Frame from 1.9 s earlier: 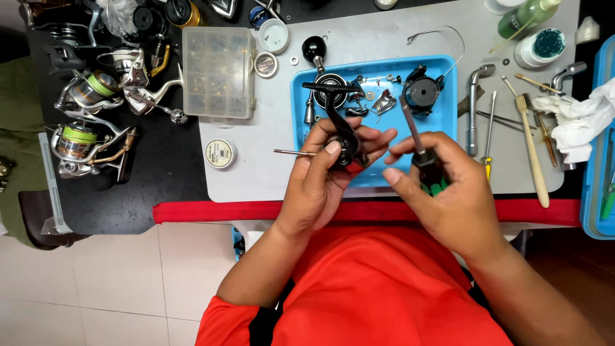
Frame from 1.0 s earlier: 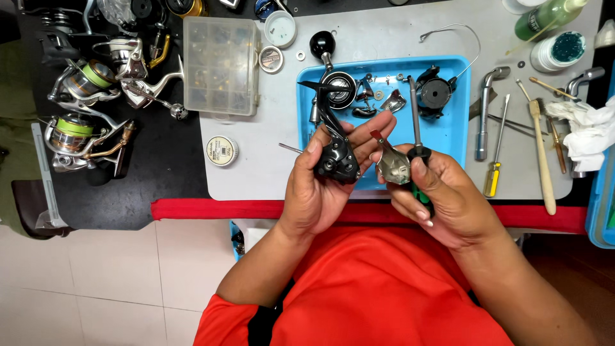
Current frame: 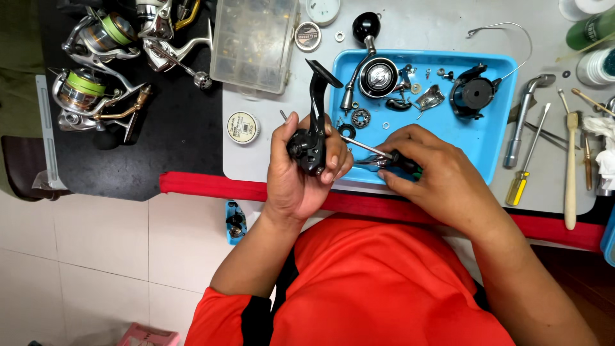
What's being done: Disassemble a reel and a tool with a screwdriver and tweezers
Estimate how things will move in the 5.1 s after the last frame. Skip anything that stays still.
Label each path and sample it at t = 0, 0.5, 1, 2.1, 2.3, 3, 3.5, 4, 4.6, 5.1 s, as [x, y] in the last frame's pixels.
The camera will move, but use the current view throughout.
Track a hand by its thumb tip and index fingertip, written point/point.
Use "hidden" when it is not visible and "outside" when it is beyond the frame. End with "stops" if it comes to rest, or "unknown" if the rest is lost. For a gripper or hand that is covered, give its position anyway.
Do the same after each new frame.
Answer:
black fishing reel body: [309, 142] [338, 145] [361, 151] [395, 149] [387, 132] [391, 140] [397, 147] [398, 146] [407, 158] [414, 165]
green and black screwdriver: [397, 160] [456, 163] [461, 172] [462, 171] [463, 171] [464, 180] [454, 189] [460, 185] [467, 190] [473, 197]
left hand: [295, 114]/[327, 136] [336, 131]/[351, 137] [361, 138]/[390, 139] [390, 155]/[407, 135] [401, 154]/[386, 112] [409, 160]/[393, 118] [411, 161]/[404, 125] [408, 161]/[403, 124] [412, 172]/[404, 144] [419, 171]/[412, 150]
right hand: [383, 175]/[378, 153] [427, 162]/[423, 154] [433, 172]/[429, 162] [445, 180]/[452, 158] [461, 190]/[474, 169] [468, 199]/[468, 179] [469, 194]/[443, 204] [463, 196]/[467, 185] [475, 201]/[473, 189] [459, 204]/[482, 196]

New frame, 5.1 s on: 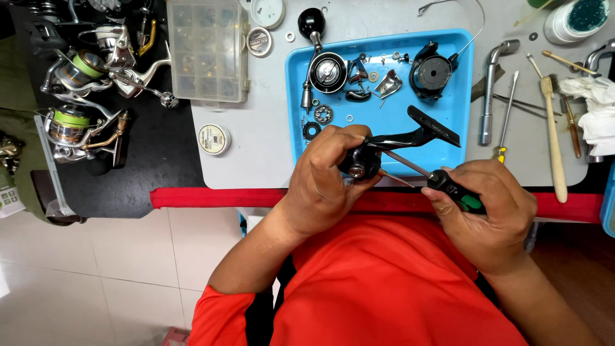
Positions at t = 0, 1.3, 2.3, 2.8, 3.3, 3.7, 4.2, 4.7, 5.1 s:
black fishing reel body: [367, 157] [346, 143] [341, 153] [345, 156] [369, 159] [366, 164] [397, 156] [430, 182] [427, 178]
green and black screwdriver: [439, 181] [455, 167] [469, 153] [504, 154] [470, 134] [466, 146] [501, 164] [525, 158] [523, 157]
left hand: [380, 161]/[355, 144] [311, 146]/[371, 111] [312, 135]/[378, 133] [318, 122]/[370, 138] [344, 151]/[366, 149] [359, 162]/[367, 150] [390, 154]/[399, 146] [422, 176]/[435, 170] [417, 173]/[435, 167]
right hand: [426, 189]/[449, 178] [446, 175]/[452, 163] [437, 149]/[443, 149] [455, 143]/[460, 131] [431, 121]/[423, 120] [427, 132]/[422, 125] [494, 173]/[506, 149] [514, 158]/[533, 144] [513, 159]/[534, 138]

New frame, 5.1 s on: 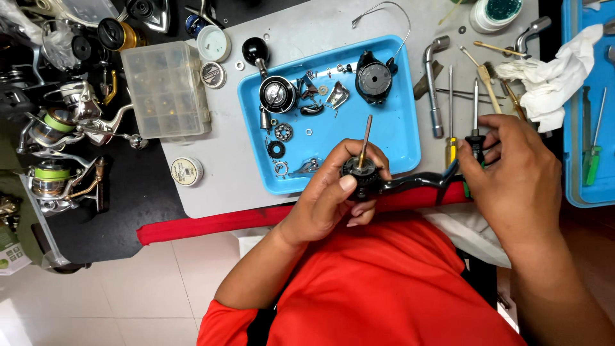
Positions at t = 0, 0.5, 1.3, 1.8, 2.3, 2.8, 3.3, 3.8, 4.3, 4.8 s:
black fishing reel body: [369, 180] [358, 176] [342, 178] [325, 174] [283, 156] [293, 158] [296, 177] [305, 217] [291, 238] [275, 228]
green and black screwdriver: [475, 142] [475, 141] [475, 142] [488, 136] [363, 199] [370, 198] [371, 207] [373, 250] [362, 275] [355, 252]
left hand: [355, 177]/[378, 168] [329, 169]/[369, 158] [325, 190]/[354, 158] [323, 185]/[336, 137] [301, 161]/[289, 123] [310, 163]/[297, 134] [312, 187]/[307, 159] [318, 222]/[309, 210] [308, 241]/[289, 235] [291, 225]/[275, 217]
right hand: [466, 145]/[481, 123] [464, 144]/[481, 122] [468, 147]/[480, 121] [477, 140]/[489, 112] [364, 216]/[367, 191] [376, 205]/[362, 209] [374, 222]/[371, 211] [365, 264]/[378, 252] [351, 288]/[373, 271] [340, 260]/[363, 249]

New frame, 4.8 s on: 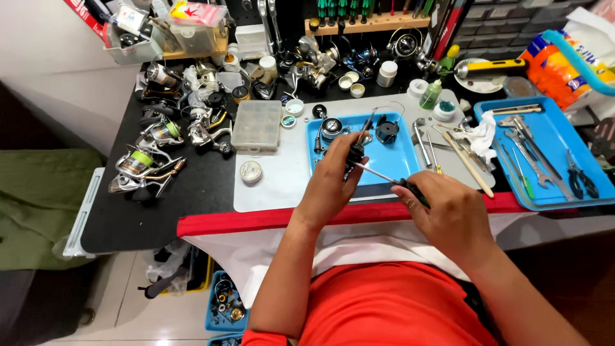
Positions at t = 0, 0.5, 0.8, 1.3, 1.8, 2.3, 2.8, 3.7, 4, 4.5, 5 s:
black fishing reel body: [355, 154] [344, 145] [350, 150] [354, 150] [349, 152] [358, 151] [358, 146] [310, 132] [324, 137] [346, 143] [349, 143]
green and black screwdriver: [404, 185] [396, 175] [402, 179] [403, 182] [401, 173] [382, 158] [388, 147] [365, 153] [381, 153] [399, 169] [395, 170]
left hand: [362, 159]/[365, 130] [357, 149]/[351, 122] [362, 152]/[358, 126] [366, 150]/[361, 124] [364, 150]/[354, 128] [370, 158]/[357, 129] [371, 159]/[357, 128] [319, 141]/[313, 121] [322, 137]/[326, 122] [358, 152]/[354, 124] [363, 151]/[357, 128]
right hand: [393, 191]/[407, 188] [387, 186]/[400, 167] [395, 188]/[406, 171] [394, 191]/[409, 170] [400, 184]/[406, 168] [368, 155]/[372, 150] [375, 149]/[375, 149] [364, 161]/[364, 157] [376, 163]/[383, 152] [403, 176]/[403, 167] [403, 173]/[398, 175]

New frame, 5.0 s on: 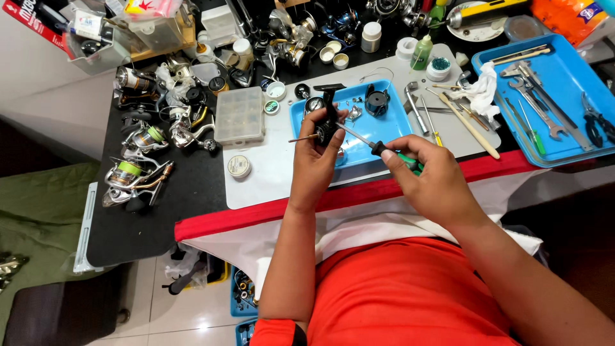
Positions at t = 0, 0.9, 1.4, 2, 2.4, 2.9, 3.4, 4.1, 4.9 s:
green and black screwdriver: [380, 149] [379, 154] [385, 152] [385, 147] [384, 144] [384, 146] [384, 145] [381, 145] [392, 137]
right hand: [387, 152]/[383, 154] [378, 141]/[388, 180] [377, 159]/[388, 147] [374, 150]/[394, 153] [373, 148]/[391, 149] [371, 150]/[390, 146] [374, 153]/[390, 140] [376, 153]/[387, 143] [380, 145]/[384, 137]

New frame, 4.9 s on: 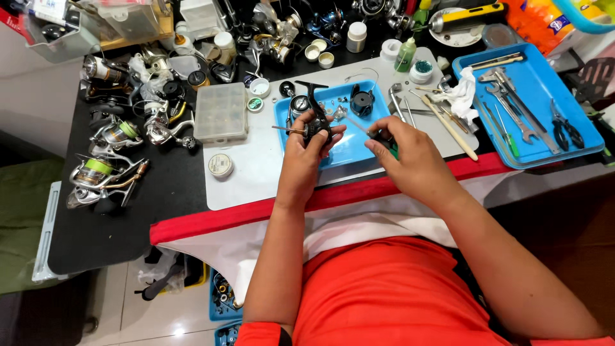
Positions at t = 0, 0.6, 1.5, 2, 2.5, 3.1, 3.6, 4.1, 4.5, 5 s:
black fishing reel body: [317, 126] [325, 128] [279, 120] [298, 121] [307, 124] [305, 125] [311, 128] stops
green and black screwdriver: [379, 136] [355, 115] [343, 129] [373, 128] [366, 152] [362, 152] [363, 154] [367, 148] [367, 146] [363, 146]
left hand: [324, 131]/[321, 111] [334, 133]/[325, 107] [286, 120]/[274, 102] [294, 128]/[294, 102] [312, 133]/[307, 101] [317, 132]/[309, 105] [321, 134]/[318, 114] stops
right hand: [367, 144]/[371, 136] [340, 120]/[341, 121] [338, 142]/[340, 137] [375, 141]/[367, 119] [364, 161]/[375, 153] [368, 159]/[369, 155] [362, 160]/[371, 157] [361, 156]/[377, 157] [360, 152]/[379, 154] [358, 153]/[372, 148]

